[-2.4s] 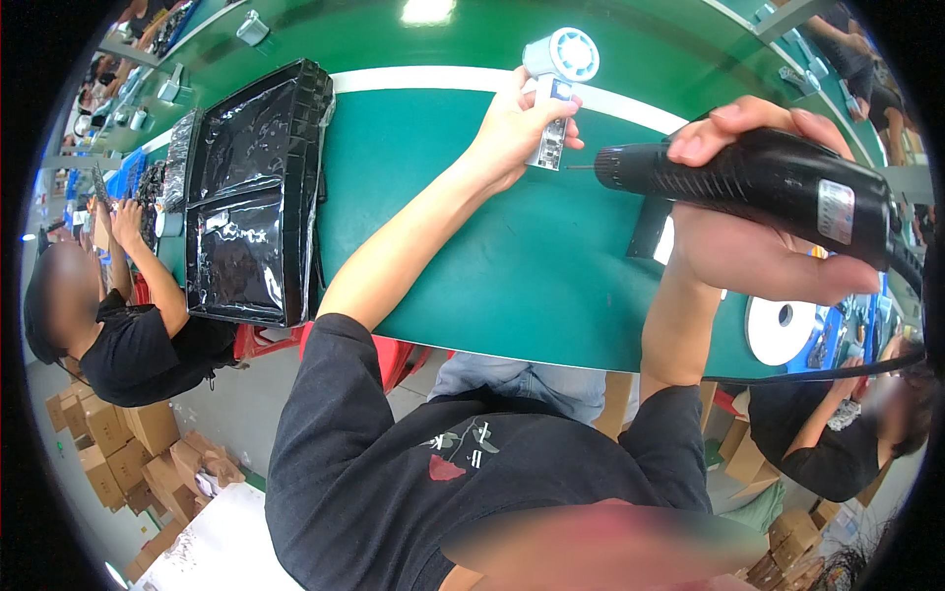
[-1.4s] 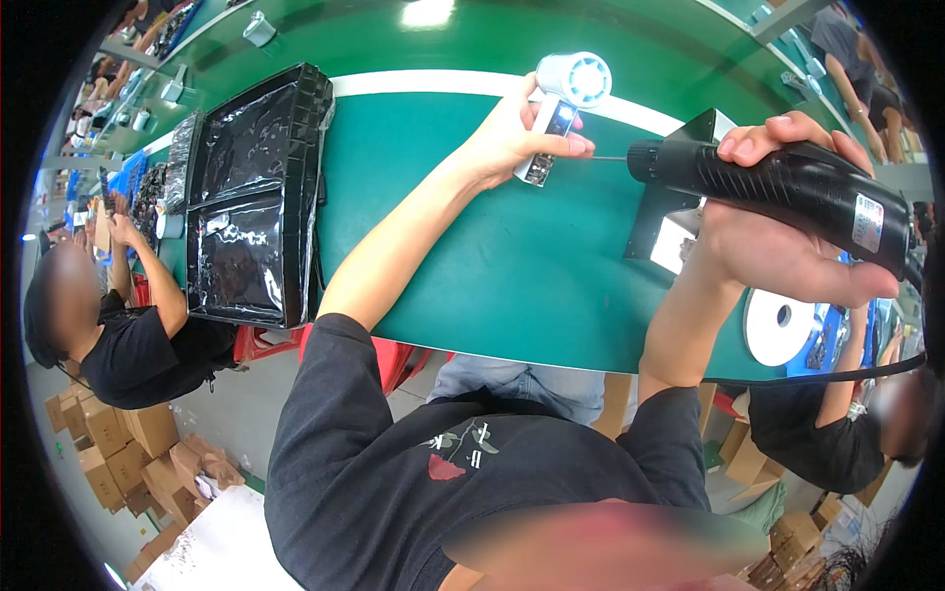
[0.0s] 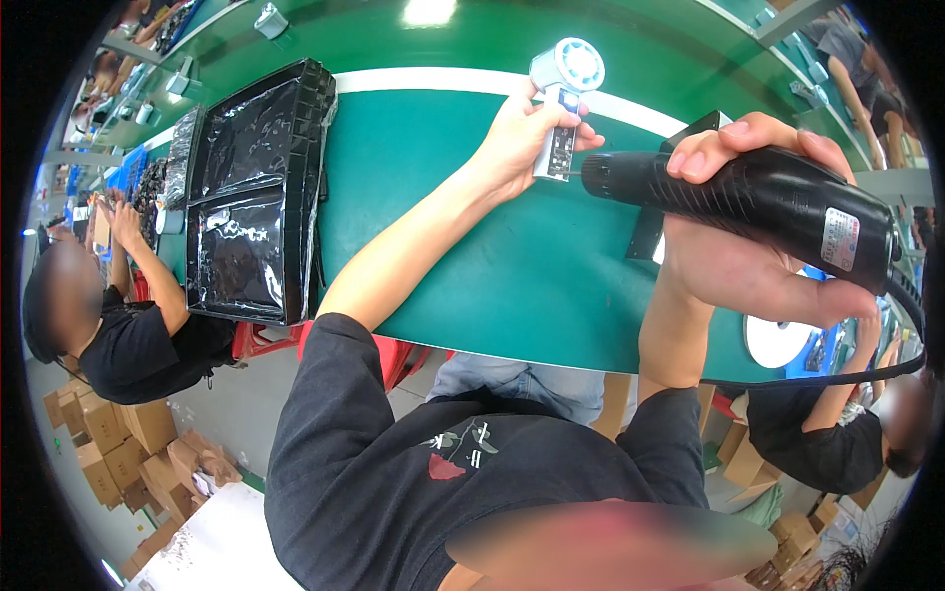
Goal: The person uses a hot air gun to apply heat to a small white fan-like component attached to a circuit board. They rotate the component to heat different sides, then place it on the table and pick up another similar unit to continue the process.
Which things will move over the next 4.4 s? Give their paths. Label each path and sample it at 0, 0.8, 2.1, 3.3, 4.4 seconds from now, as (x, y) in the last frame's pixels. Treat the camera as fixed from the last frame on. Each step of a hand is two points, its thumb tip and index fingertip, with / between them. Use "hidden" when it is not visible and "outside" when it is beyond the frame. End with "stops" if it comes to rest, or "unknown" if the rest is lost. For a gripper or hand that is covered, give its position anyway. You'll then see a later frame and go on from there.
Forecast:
light blue handheld fan with wired circuit board: hidden (554, 93) (561, 53) (562, 44) (552, 36)
black corded electric screwdriver: (746, 198) (750, 196) (680, 116) (659, 107) (657, 108)
right hand: (866, 335)/(825, 120) (863, 342)/(826, 127) (612, 68)/(648, 58) (590, 73)/(623, 61) (586, 73)/(622, 51)

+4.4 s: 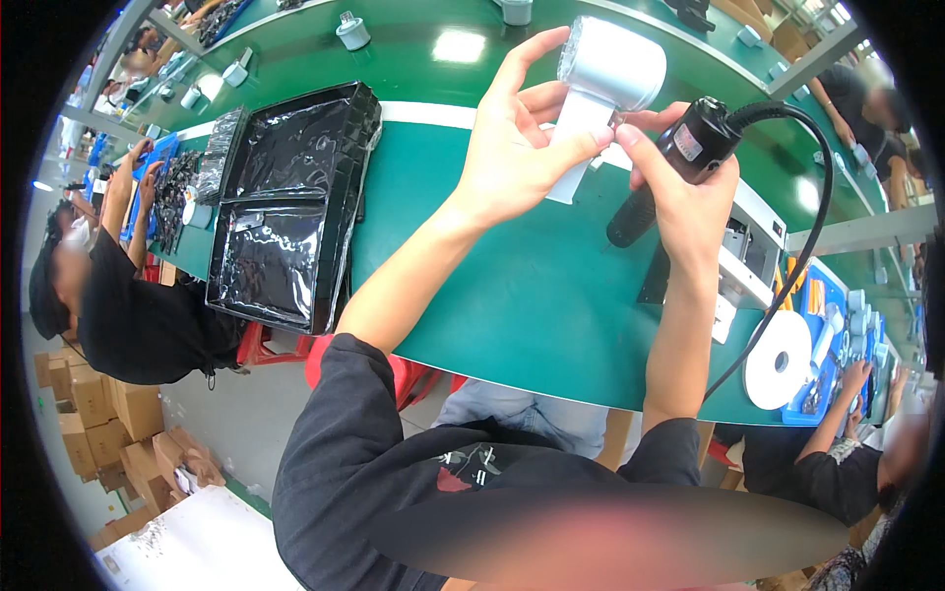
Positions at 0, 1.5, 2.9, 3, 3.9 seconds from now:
light blue handheld fan with wired circuit board: (595, 98) (578, 107) (593, 109) (593, 109) (576, 111)
black corded electric screwdriver: (676, 167) (683, 184) (681, 188) (681, 187) (667, 184)
left hand: (607, 137)/(564, 37) (538, 103)/(579, 63) (572, 104)/(585, 63) (571, 105)/(584, 63) (595, 151)/(533, 31)
right hand: (620, 133)/(651, 114) (619, 166)/(634, 121) (661, 155)/(640, 125) (661, 154)/(639, 125) (604, 192)/(617, 128)

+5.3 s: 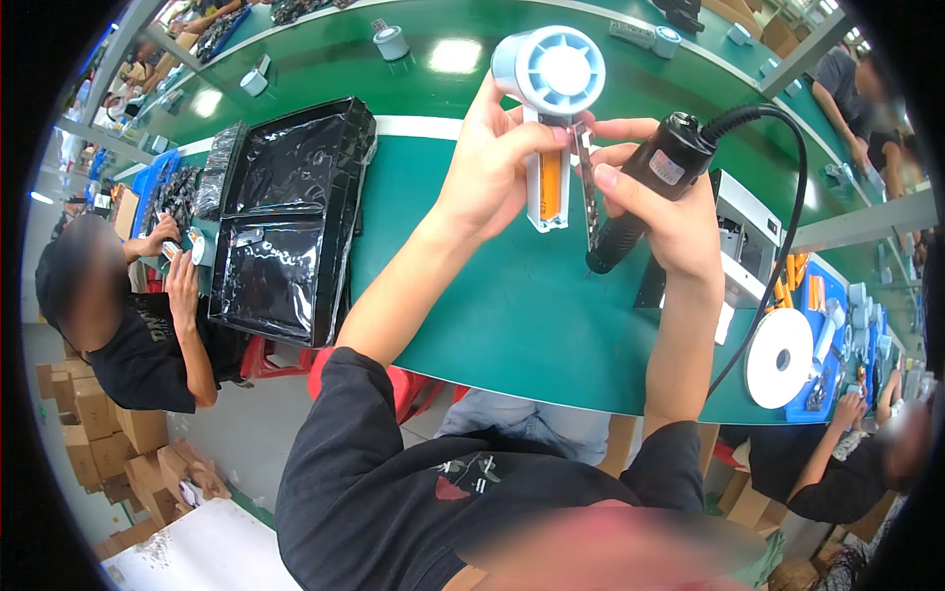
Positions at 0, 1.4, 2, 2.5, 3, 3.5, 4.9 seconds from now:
light blue handheld fan with wired circuit board: (549, 111) (581, 115) (573, 114) (563, 115) (557, 114) (572, 115) (571, 111)
black corded electric screwdriver: (654, 186) (649, 188) (644, 189) (635, 183) (625, 184) (632, 189) (633, 188)
left hand: (563, 131)/(547, 72) (588, 145)/(568, 68) (578, 131)/(563, 81) (557, 123)/(556, 84) (552, 123)/(551, 81) (575, 128)/(565, 85) (572, 121)/(557, 81)
right hand: (595, 177)/(600, 130) (612, 171)/(618, 140) (611, 176)/(619, 143) (585, 178)/(598, 150) (573, 187)/(590, 150) (592, 182)/(610, 153) (588, 184)/(605, 156)

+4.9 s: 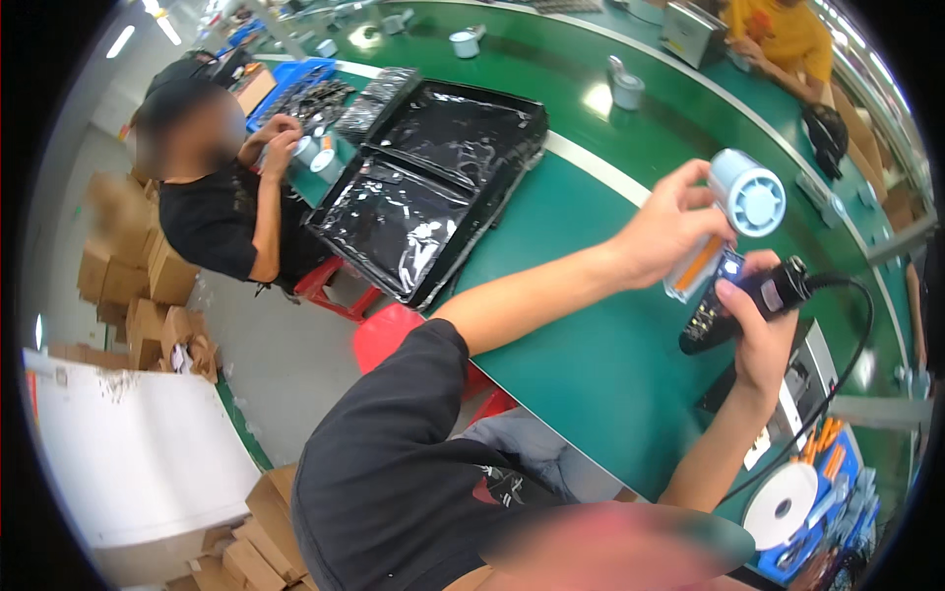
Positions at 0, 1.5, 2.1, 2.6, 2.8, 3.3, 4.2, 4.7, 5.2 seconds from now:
light blue handheld fan with wired circuit board: (731, 217) (731, 211) (733, 214) (731, 210) (733, 211) (726, 197) (693, 150) (704, 163) (703, 167)
black corded electric screwdriver: (750, 303) (756, 301) (757, 303) (761, 299) (763, 301) (767, 310) (800, 309) stops
left hand: (729, 227)/(729, 186) (735, 283)/(735, 183) (737, 287)/(739, 187) (735, 280)/(736, 192) (735, 281)/(736, 193) (735, 272)/(732, 176) (723, 231)/(701, 137) (723, 241)/(704, 142) (721, 239)/(709, 152)
right hand: (719, 284)/(740, 267) (734, 280)/(754, 258) (734, 285)/(752, 262) (725, 282)/(744, 264) (727, 282)/(745, 261) (754, 277)/(768, 257) (809, 263)/(815, 268) (793, 257)/(799, 267) (790, 256)/(795, 267)

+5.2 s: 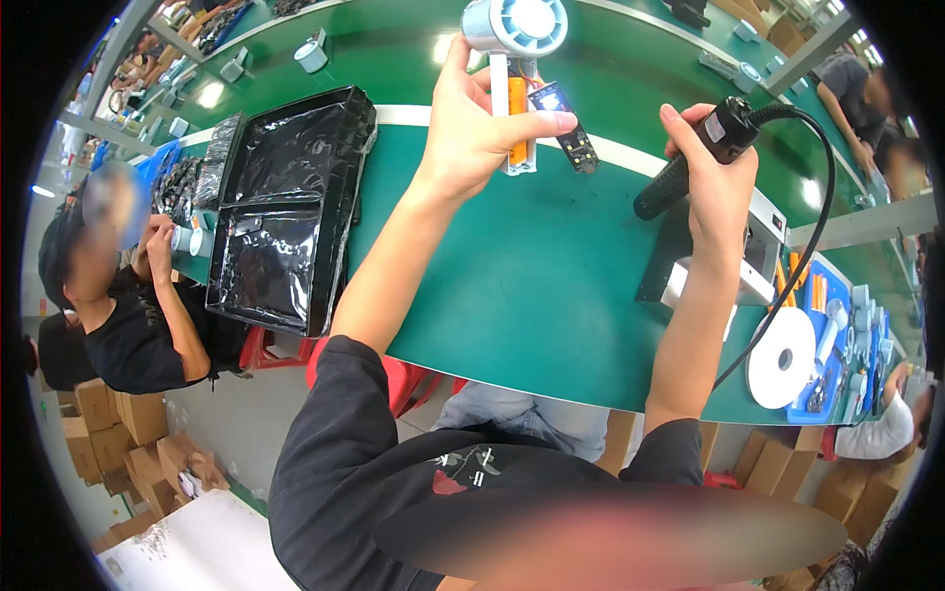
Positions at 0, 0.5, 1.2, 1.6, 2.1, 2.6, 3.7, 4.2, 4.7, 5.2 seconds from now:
light blue handheld fan with wired circuit board: (515, 62) (517, 64) (483, 54) (502, 53) (512, 60) (513, 58) (568, 96) (536, 80) (525, 75) (524, 75)
left hand: (568, 125)/(519, 45) (569, 123)/(514, 41) (554, 98)/(488, 32) (562, 115)/(502, 33) (569, 124)/(513, 38) (570, 126)/(515, 39) (572, 133)/(535, 25) (587, 143)/(534, 48) (572, 123)/(544, 56) (576, 139)/(542, 62)

